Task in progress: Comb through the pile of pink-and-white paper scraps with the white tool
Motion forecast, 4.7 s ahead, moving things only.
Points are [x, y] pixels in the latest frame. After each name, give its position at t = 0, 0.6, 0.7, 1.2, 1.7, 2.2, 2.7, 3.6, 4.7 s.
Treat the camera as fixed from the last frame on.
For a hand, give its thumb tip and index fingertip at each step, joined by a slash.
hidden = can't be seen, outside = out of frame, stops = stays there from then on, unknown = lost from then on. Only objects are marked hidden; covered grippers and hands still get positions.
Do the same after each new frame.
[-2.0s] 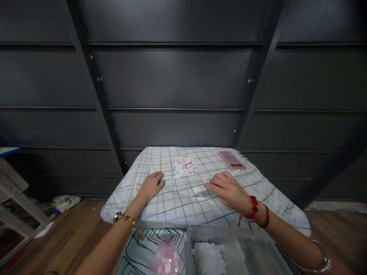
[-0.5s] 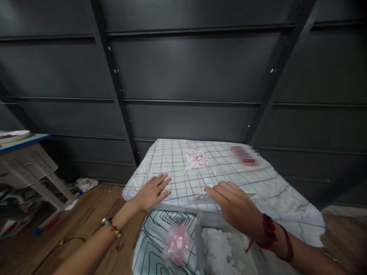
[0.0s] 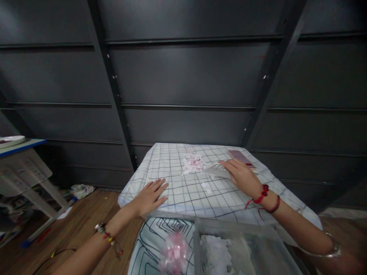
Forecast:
white plastic comb tool: [217, 171] [223, 172] [220, 174] [214, 171] [212, 173] [216, 178] [224, 188] [230, 200] [216, 170]
left hand: [166, 199]/[168, 186] [182, 180]/[177, 169] [182, 183]/[177, 171] unknown
right hand: [231, 171]/[218, 165] [239, 173]/[224, 167] [237, 175]/[222, 170] [229, 169]/[216, 164] [221, 168]/[216, 169] [229, 174]/[221, 177] [241, 183]/[231, 187] [249, 197]/[239, 202] [230, 168]/[222, 168]

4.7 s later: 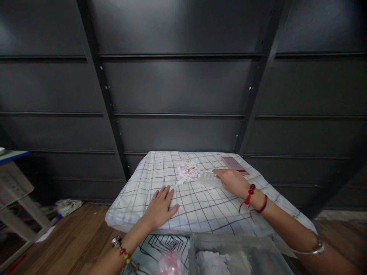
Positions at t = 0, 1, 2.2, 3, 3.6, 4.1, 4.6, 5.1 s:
white plastic comb tool: [209, 180] [193, 179] [194, 184] [199, 180] [202, 180] [202, 180] [193, 183] [194, 183]
right hand: [223, 177]/[215, 177] [204, 178]/[196, 176] [206, 180]/[199, 182] [212, 177]/[203, 178] [212, 176]/[205, 176] [212, 178]/[203, 177] [205, 181]/[196, 181] [205, 181]/[197, 181]

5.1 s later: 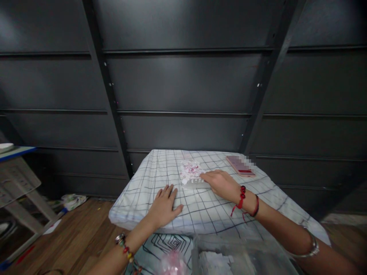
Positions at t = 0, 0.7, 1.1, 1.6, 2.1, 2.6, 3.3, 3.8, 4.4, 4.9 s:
white plastic comb tool: [198, 183] [202, 185] [199, 181] [203, 177] [206, 187] [201, 192] [195, 203] [195, 202] [197, 178] [197, 178]
right hand: [211, 181]/[201, 181] [215, 184]/[205, 184] [214, 180]/[202, 179] [217, 177]/[207, 175] [222, 186]/[211, 185] [218, 190]/[206, 190] [212, 207]/[199, 205] [210, 201]/[199, 198] [208, 176]/[198, 173] [209, 177]/[199, 174]

